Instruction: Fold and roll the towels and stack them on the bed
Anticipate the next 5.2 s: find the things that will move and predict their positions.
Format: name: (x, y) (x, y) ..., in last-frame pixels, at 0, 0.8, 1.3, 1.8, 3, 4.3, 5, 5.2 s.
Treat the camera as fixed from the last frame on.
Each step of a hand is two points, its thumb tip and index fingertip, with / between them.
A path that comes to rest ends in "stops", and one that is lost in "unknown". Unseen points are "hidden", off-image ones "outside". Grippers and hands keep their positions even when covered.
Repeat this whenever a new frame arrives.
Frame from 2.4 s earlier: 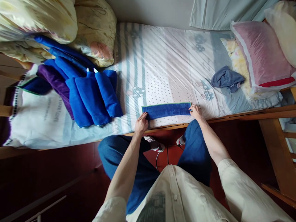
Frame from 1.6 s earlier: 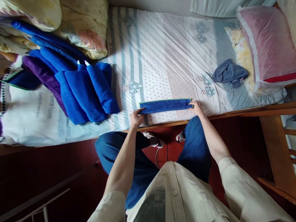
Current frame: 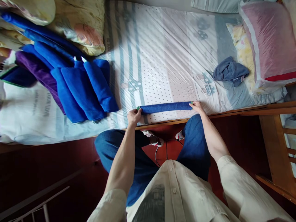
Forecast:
blue towel with green trim: (166, 107) (165, 107) (165, 106) (159, 102) (42, 92) (52, 91) (79, 97) (79, 97)
left hand: (141, 108)/(138, 113) (148, 108)/(147, 111) (145, 107)/(142, 111) (138, 103)/(138, 102) (78, 114)/(73, 114) (81, 110)/(66, 105) (152, 119)/(152, 118) (165, 120)/(165, 118)
right hand: (187, 103)/(191, 106) (187, 108)/(185, 107) (162, 110)/(160, 97) (144, 105)/(144, 101) outside outside (194, 104)/(196, 101) (210, 97)/(213, 92)

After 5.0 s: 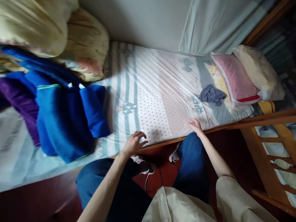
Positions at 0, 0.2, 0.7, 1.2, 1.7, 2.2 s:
grey-purple towel: (212, 96) (212, 96) (212, 96) (195, 112) (194, 140) (195, 150)
left hand: (147, 140)/(146, 139) (159, 140)/(160, 139) (156, 139)/(157, 137) (160, 139)/(160, 135) (169, 201)/(166, 190) (188, 204)/(194, 191)
right hand: (187, 122)/(188, 119) (200, 115)/(201, 111) (201, 98)/(201, 97) (200, 128)/(198, 127) (180, 187)/(181, 191) (192, 202)/(190, 204)

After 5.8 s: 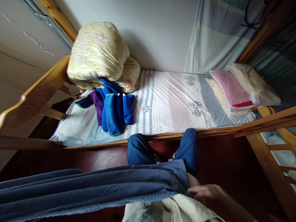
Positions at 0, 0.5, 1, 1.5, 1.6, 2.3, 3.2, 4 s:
grey-purple towel: (102, 188) (106, 172) (147, 133) (165, 133) (169, 132) (179, 94) (175, 115) (170, 116)
right hand: (192, 206)/(189, 200) (203, 151)/(208, 151) (231, 123)/(234, 122) (230, 118)/(231, 118) (224, 114)/(228, 114) (222, 100)/(221, 98) (207, 126)/(206, 126) (159, 118)/(157, 115)

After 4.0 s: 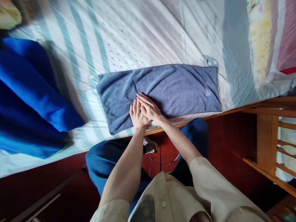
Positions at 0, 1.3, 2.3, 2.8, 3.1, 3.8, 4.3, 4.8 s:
grey-purple towel: (162, 94) (160, 96) (172, 96) (171, 97) (172, 98) (174, 96) stops
left hand: (150, 112)/(143, 100) (150, 111)/(142, 101) (136, 100)/(128, 91) (98, 75)/(95, 75) (100, 71)/(98, 71) (131, 100)/(124, 91) (124, 101)/(118, 91) (116, 102)/(111, 93)
right hand: (140, 103)/(133, 96) (203, 92)/(205, 83) (202, 94)/(203, 84) (202, 94)/(204, 84) (202, 94)/(204, 84) (202, 94)/(204, 84) stops

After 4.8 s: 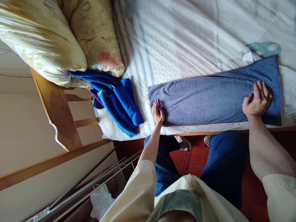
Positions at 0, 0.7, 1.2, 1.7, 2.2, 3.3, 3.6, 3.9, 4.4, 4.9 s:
grey-purple towel: (206, 101) (207, 100) (208, 99) (199, 102) (194, 102) (192, 102) (194, 101) (195, 101) (197, 101) (200, 101)
left hand: (158, 109)/(156, 102) (152, 123)/(151, 122) (172, 109)/(168, 100) (182, 106)/(179, 97) stops
right hand: (246, 95)/(251, 82) (245, 95)/(250, 83) (246, 95)/(250, 82) (249, 95)/(251, 83) (255, 82)/(249, 77) (222, 61)/(224, 64) (226, 78)/(230, 66) (247, 66)/(247, 56) (270, 49)/(268, 48) (261, 58)/(273, 47)

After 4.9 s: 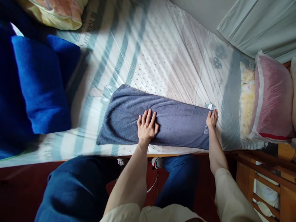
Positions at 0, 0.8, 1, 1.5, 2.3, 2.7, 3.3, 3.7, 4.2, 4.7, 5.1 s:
left hand: (157, 123)/(156, 111) (156, 123)/(156, 112) (156, 124)/(156, 112) (171, 111)/(174, 103) (129, 94)/(125, 82) (143, 135)/(141, 123) (127, 139)/(120, 126) (128, 145)/(120, 133) (177, 117)/(180, 109) (181, 102)/(178, 99) (184, 99)/(183, 97)
right hand: (211, 112)/(214, 109) (169, 128)/(175, 120) (168, 128)/(174, 120) (168, 128)/(174, 120) (168, 128)/(174, 120) (168, 128)/(173, 120) (171, 138)/(175, 130) (167, 151)/(166, 147) (169, 145)/(167, 146) (168, 147)/(165, 147) (168, 149)/(164, 148)

